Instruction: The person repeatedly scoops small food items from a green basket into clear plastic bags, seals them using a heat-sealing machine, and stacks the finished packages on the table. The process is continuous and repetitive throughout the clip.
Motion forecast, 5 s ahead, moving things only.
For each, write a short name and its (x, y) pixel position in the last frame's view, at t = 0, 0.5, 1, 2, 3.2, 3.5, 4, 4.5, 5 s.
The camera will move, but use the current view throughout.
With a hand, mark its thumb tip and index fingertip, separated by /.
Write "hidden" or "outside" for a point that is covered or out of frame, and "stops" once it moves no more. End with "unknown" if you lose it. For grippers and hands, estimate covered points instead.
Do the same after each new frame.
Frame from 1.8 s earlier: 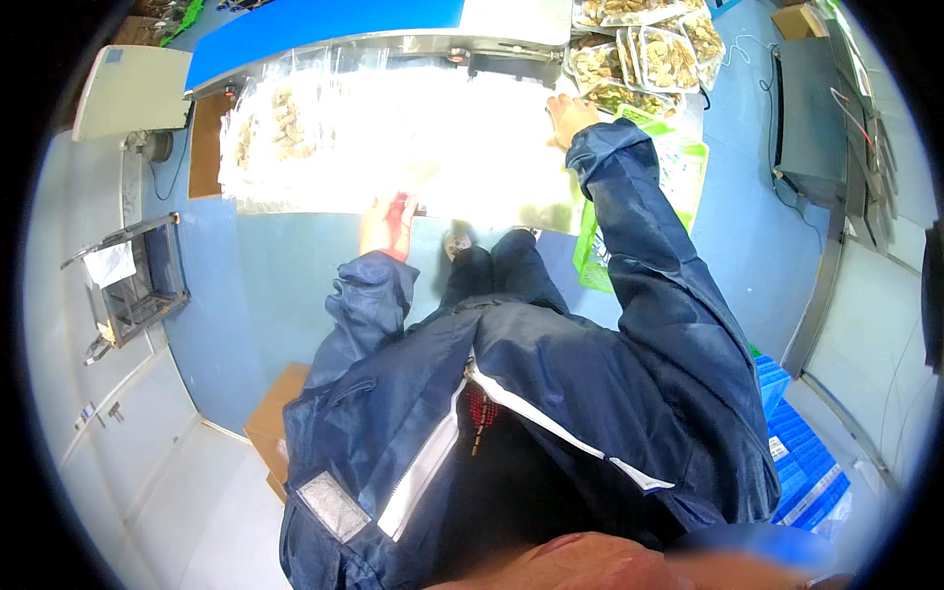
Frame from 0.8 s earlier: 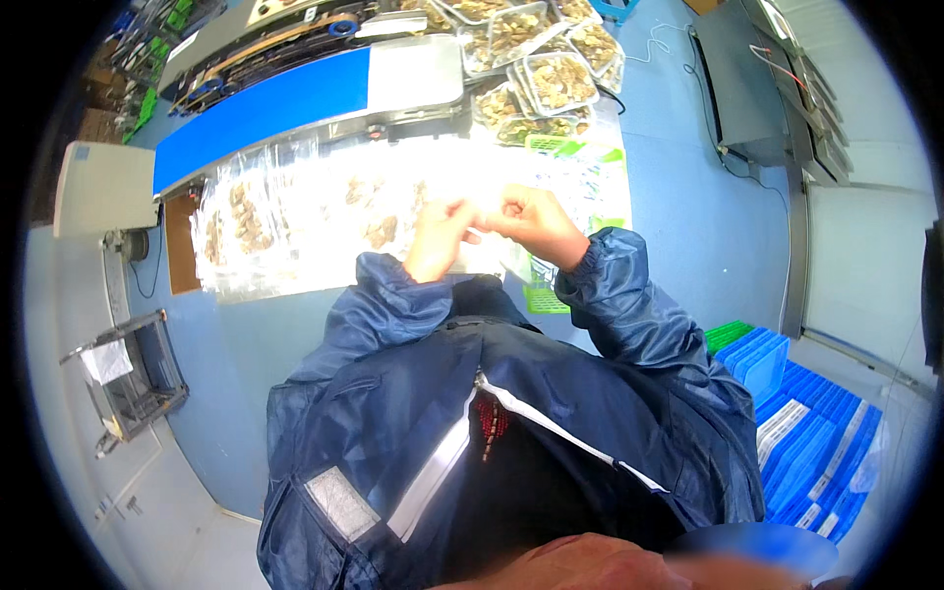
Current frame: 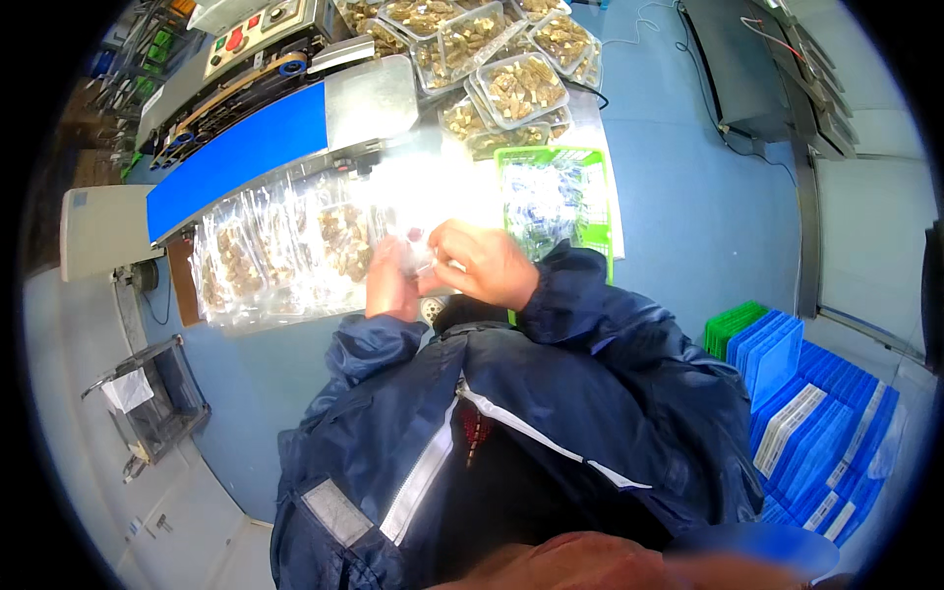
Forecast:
clear tray of dried food: (521, 88) (504, 98) (521, 86) (474, 312) (488, 262) (493, 241) (416, 244) (392, 251) (382, 280)
clear plastic bag: (420, 214) (396, 227) (409, 231) (451, 256) (487, 249) (502, 244) (424, 234) (400, 241) (386, 268)
left hand: (404, 241)/(413, 226) (399, 257)/(396, 251) (398, 255)/(395, 245) (431, 293)/(429, 284) (510, 305)/(514, 287) (432, 217)/(425, 187) (357, 232)/(371, 216) (339, 246)/(353, 229) (336, 274)/(345, 262)
right hand: (445, 275)/(443, 256) (543, 67)/(546, 70) (578, 97)/(576, 99) (511, 324)/(506, 315) (519, 267)/(516, 266) (540, 253)/(541, 242) (558, 236)/(555, 230) (537, 255)/(535, 239) (546, 172)/(560, 176)

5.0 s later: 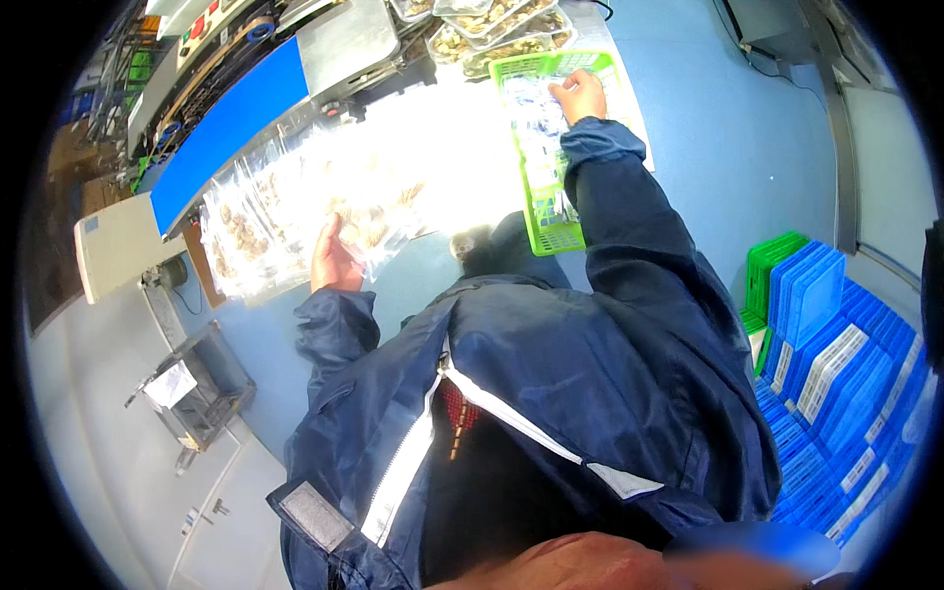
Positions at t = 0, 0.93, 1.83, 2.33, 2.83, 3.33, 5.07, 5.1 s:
clear tray of dried food: (375, 211) (374, 257) (322, 183) stops
clear plastic bag: (382, 201) (358, 257) (324, 175) stops
clear tray of dried food: outside outside outside outside outside outside (481, 180) (480, 176)
clear plastic bag: hidden hidden (440, 141) (439, 171) (400, 153) (400, 153) (469, 158) (469, 158)
left hand: (333, 217)/(344, 205) (356, 256)/(373, 226) (322, 252)/(307, 237) (427, 164)/(425, 152) (370, 196)/(375, 168) (400, 193)/(397, 181) (501, 233)/(502, 231) (503, 234)/(504, 232)
right hand: (553, 84)/(569, 87) (428, 172)/(426, 166) (450, 111)/(463, 113) (455, 162)/(465, 160) (444, 34)/(449, 24) outside (510, 204)/(509, 199) (508, 202)/(507, 194)

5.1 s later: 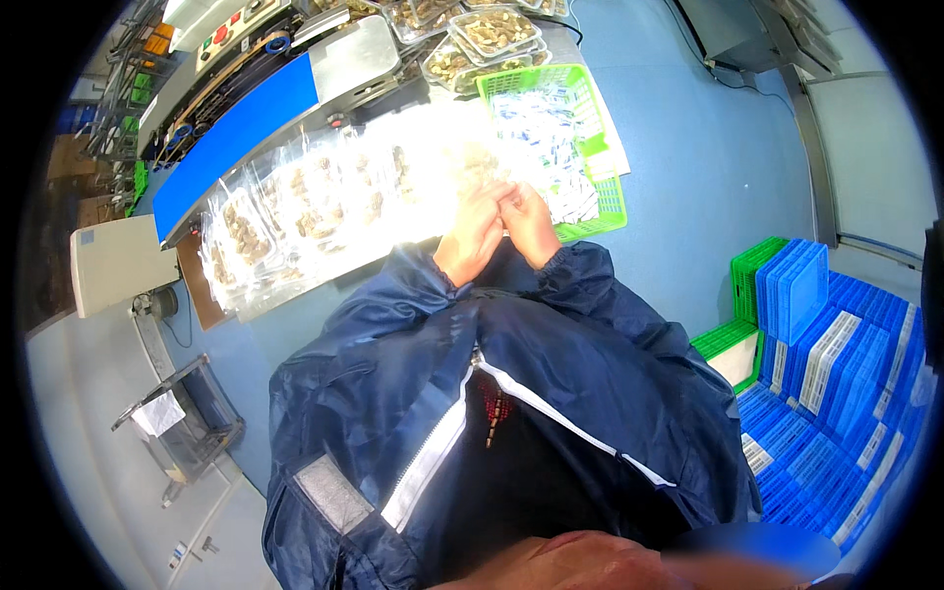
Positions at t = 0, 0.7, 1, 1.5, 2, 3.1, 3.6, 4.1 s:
clear tray of dried food: (475, 171) (492, 215) (461, 180) (389, 167) (377, 165) (376, 235) (301, 273) (228, 232)
clear plastic bag: (465, 155) (501, 211) (472, 177) (401, 161) (389, 157) (365, 227) (296, 260) (220, 219)
left hand: (498, 220)/(499, 217) (435, 176)/(445, 178) (410, 171)/(414, 160) (348, 181)/(351, 172) (335, 179)/(341, 170) (325, 253)/(338, 229) (269, 299)/(279, 261) (240, 271)/(250, 230)
right hand: (500, 196)/(498, 191) (548, 209)/(555, 212) (537, 162)/(532, 165) (547, 208)/(550, 196) (546, 167)/(542, 165) (437, 170)/(443, 170) (271, 240)/(255, 222) (248, 255)/(232, 193)

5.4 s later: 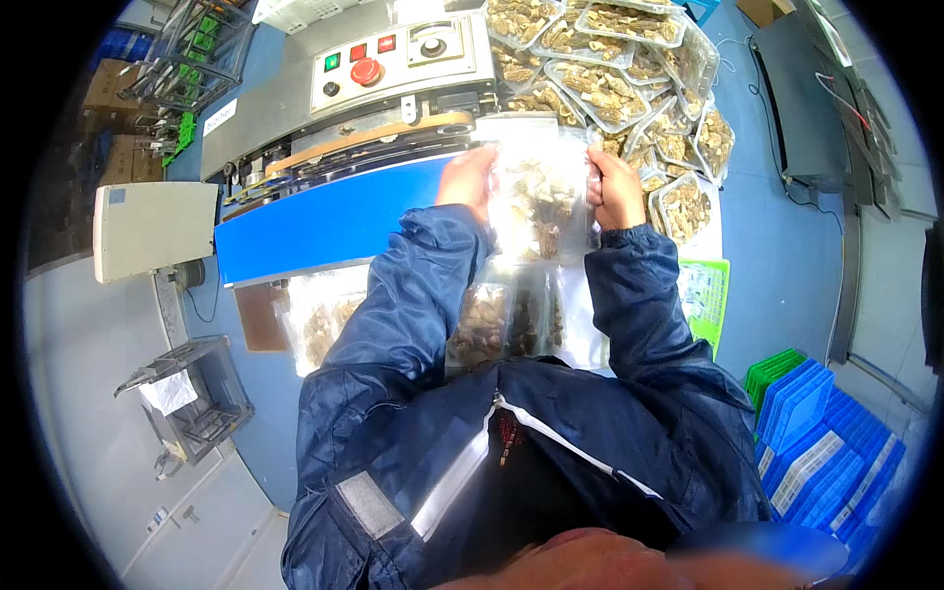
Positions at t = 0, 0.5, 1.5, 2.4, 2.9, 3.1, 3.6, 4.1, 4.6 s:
clear tray of dried food: (494, 317) (494, 317) (494, 317) (490, 321) (540, 192) (531, 180) (502, 182) (453, 179) (237, 238)
clear plastic bag: (494, 313) (494, 313) (494, 313) (489, 313) (540, 185) (531, 173) (502, 175) (453, 174) (236, 235)
clear tray of dried food: (537, 204) (536, 199) (434, 225) (366, 318) stops
clear plastic bag: (537, 193) (537, 192) (433, 218) (365, 313) stops
left hand: (490, 146)/(498, 147) (467, 144)/(473, 142) (382, 156)/(385, 154) (442, 294)/(453, 290) (494, 140)/(504, 142) (482, 132)/(490, 132) (441, 138)/(450, 135) (391, 153)/(393, 147) (363, 309)/(337, 292)
right hand: (594, 149)/(591, 160) (572, 135)/(568, 144) (476, 140)/(479, 150) (527, 296)/(528, 302) (597, 147)/(589, 151) (584, 133)/(579, 141) (546, 130)/(544, 140) (492, 130)/(497, 147) (442, 294)/(441, 296)

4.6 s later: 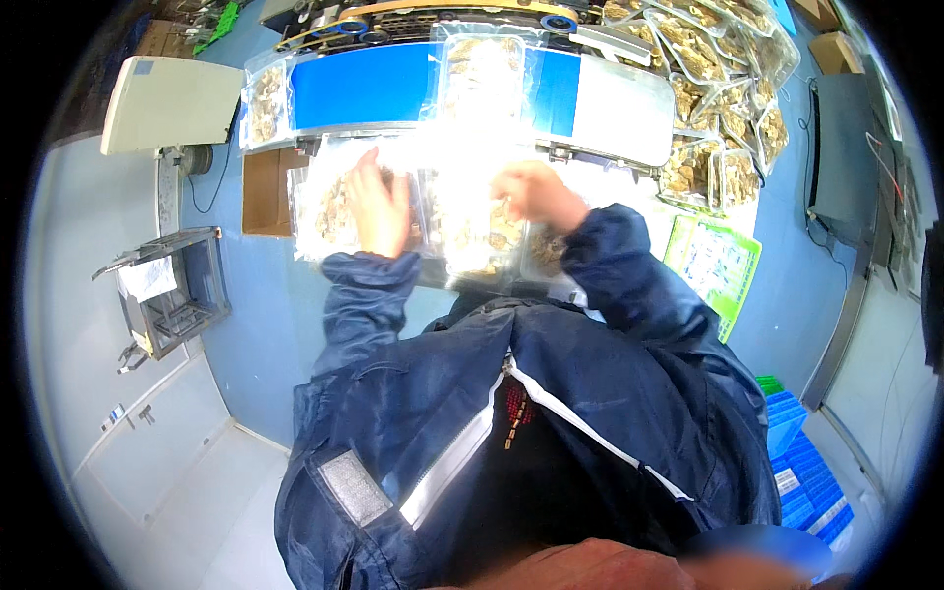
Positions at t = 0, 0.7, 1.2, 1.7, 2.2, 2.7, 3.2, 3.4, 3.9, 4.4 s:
bagged tray of dried food: (406, 209) (496, 215) (617, 122) (617, 98) (583, 92) (520, 81) (398, 72) stops
bagged tray of dried food: (347, 209) (347, 209) (347, 209) (347, 209) (347, 209) (347, 209) (347, 209) (348, 226) (523, 171) (642, 115)
left hand: (401, 176)/(377, 151) (443, 175)/(450, 167) (567, 61)/(573, 69) (557, 44)/(565, 48) (513, 35)/(517, 37) (462, 32)/(466, 31) (345, 184)/(323, 174) (334, 205)/(319, 197) (451, 115)/(463, 116) (581, 57)/(591, 59)
right hand: (497, 176)/(492, 181) (544, 158)/(533, 163) (672, 101)/(657, 108) (662, 72)/(651, 82) (621, 61)/(612, 72) (581, 48)/(575, 62) (399, 177)/(401, 179) (386, 201)/(386, 203) (590, 115)/(585, 125) (677, 88)/(672, 92)

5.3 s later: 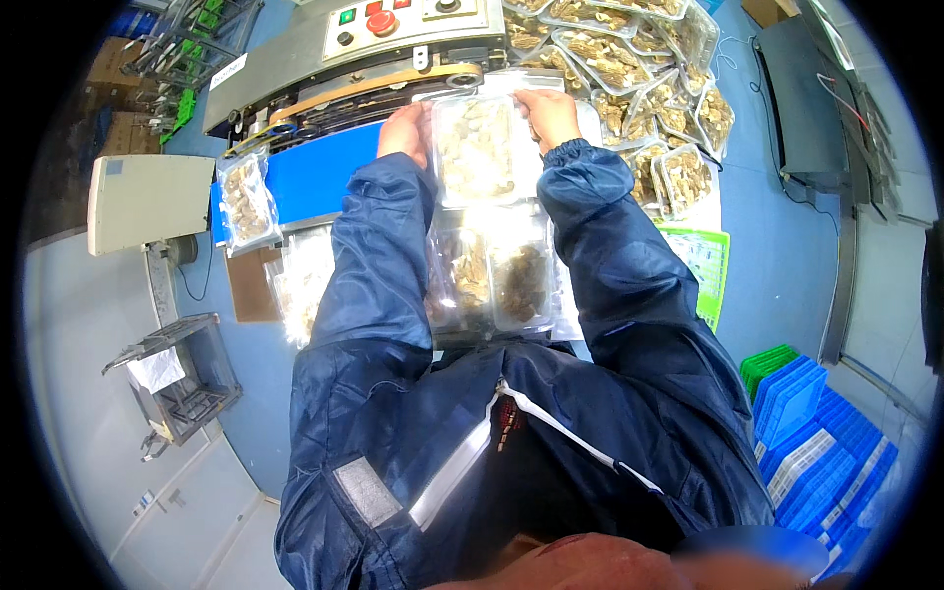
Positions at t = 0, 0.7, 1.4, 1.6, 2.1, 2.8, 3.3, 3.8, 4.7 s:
bagged tray of dried food: (476, 147) (393, 184) (393, 184) (393, 184) (393, 184) (393, 184) (393, 184) (393, 184) hidden
bagged tray of dried food: (522, 276) (522, 274) (527, 245) (540, 187) (541, 149) (499, 146) (448, 150) (403, 152) (403, 152)
bagged tray of dried food: (466, 273) (466, 273) (466, 273) (466, 273) (466, 273) (466, 273) (466, 273) (422, 280) (522, 194)
left hand: (418, 104)/(427, 101) (439, 228)/(453, 220) (492, 224)/(500, 224) (490, 149)/(499, 154) (483, 93)/(493, 94) (434, 98)/(441, 97) (391, 105)/(398, 101) (374, 258)/(357, 240) (461, 134)/(468, 135)
right hand: (515, 92)/(517, 102) (550, 218)/(560, 230) (580, 234)/(575, 232) (596, 164)/(597, 166) (589, 101)/(592, 107) (539, 96)/(542, 105) (494, 96)/(496, 109) (441, 251)/(452, 241) (572, 137)/(568, 150)

